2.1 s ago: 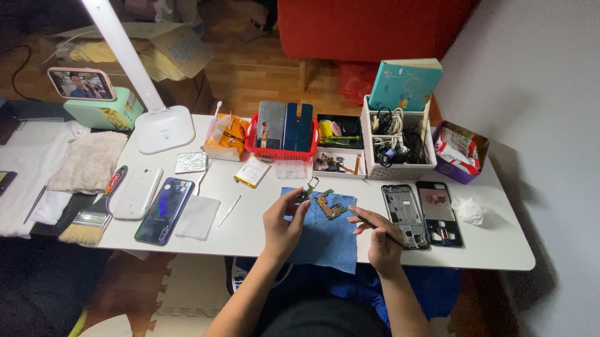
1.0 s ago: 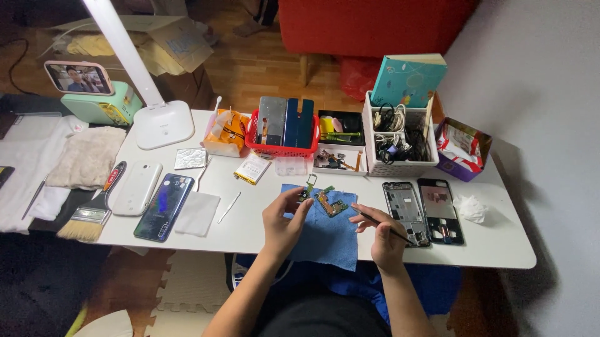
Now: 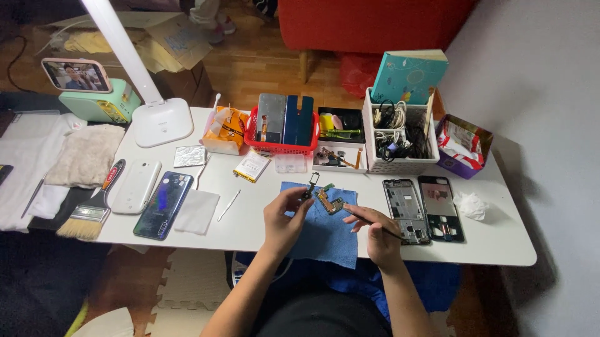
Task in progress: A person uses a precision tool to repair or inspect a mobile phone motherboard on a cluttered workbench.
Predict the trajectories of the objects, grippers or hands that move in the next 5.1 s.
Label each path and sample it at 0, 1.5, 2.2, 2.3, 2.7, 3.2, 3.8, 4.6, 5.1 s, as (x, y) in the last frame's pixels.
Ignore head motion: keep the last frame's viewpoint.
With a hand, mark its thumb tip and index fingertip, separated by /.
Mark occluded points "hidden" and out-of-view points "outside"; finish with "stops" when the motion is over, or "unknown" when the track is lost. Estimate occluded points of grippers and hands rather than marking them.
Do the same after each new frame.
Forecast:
thin black precision tool: (377, 225) (373, 227) (362, 226) (361, 227) (361, 224) (354, 218) (355, 214) (350, 220) (344, 213)
small green circuit board with loop: (309, 188) (317, 194) (321, 208) (320, 207) (324, 208) (325, 206) (323, 206) (320, 201) (315, 194)
left hand: (314, 199)/(309, 186) (318, 204)/(317, 191) (330, 221)/(331, 208) (330, 220)/(331, 208) (331, 219)/(331, 206) (328, 216)/(328, 202) (328, 216)/(328, 202) (325, 212)/(324, 198) (318, 205)/(317, 191)
right hand: (378, 226)/(349, 208) (359, 222)/(348, 209) (346, 229)/(336, 207) (346, 230)/(336, 206) (346, 221)/(341, 213) (359, 220)/(359, 215) (364, 218)/(355, 217) (372, 208)/(362, 203) (354, 210)/(352, 206)

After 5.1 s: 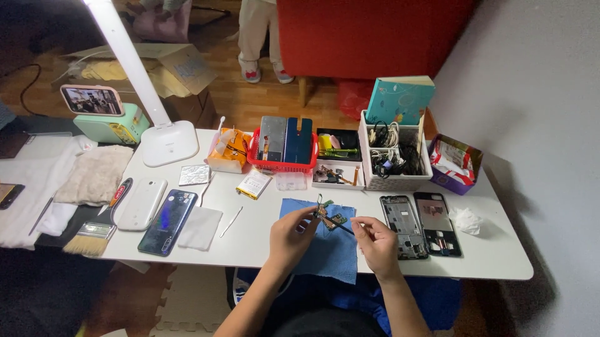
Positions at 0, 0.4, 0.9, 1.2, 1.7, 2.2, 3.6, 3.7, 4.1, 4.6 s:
thin black precision tool: (343, 227) (345, 219) (351, 222) (351, 224) (353, 226) (355, 228) (356, 229) stops
left hand: (318, 220)/(317, 207) (320, 222)/(317, 208) (327, 228)/(327, 215) (328, 228)/(327, 215) (325, 227)/(326, 214) stops
right hand: (353, 225)/(350, 221) (365, 227)/(363, 222) (374, 228)/(371, 221) (375, 228)/(372, 233) (367, 234)/(362, 224) (361, 233)/(352, 226) (363, 234)/(353, 228) stops

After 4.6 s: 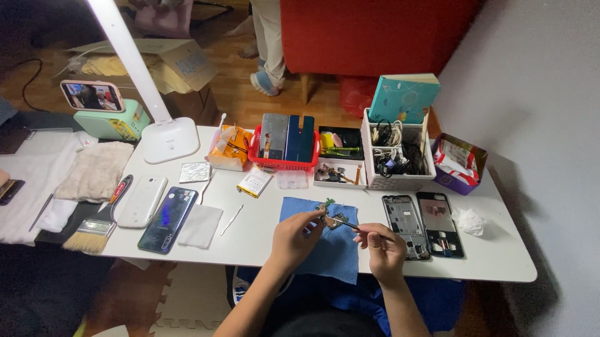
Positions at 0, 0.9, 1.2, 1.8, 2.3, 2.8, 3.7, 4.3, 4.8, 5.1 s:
thin black precision tool: (363, 230) (366, 229) (367, 227) (369, 228) (369, 227) (372, 227) (380, 229) (377, 233) (380, 233) (383, 232)
right hand: (369, 235)/(359, 229) (374, 234)/(363, 228) (376, 232)/(366, 228) (379, 232)/(368, 228) (381, 230)/(369, 226) (382, 230)/(371, 224) (387, 232)/(377, 226) (391, 233)/(382, 241) (391, 235)/(382, 232) (394, 234)/(383, 232)

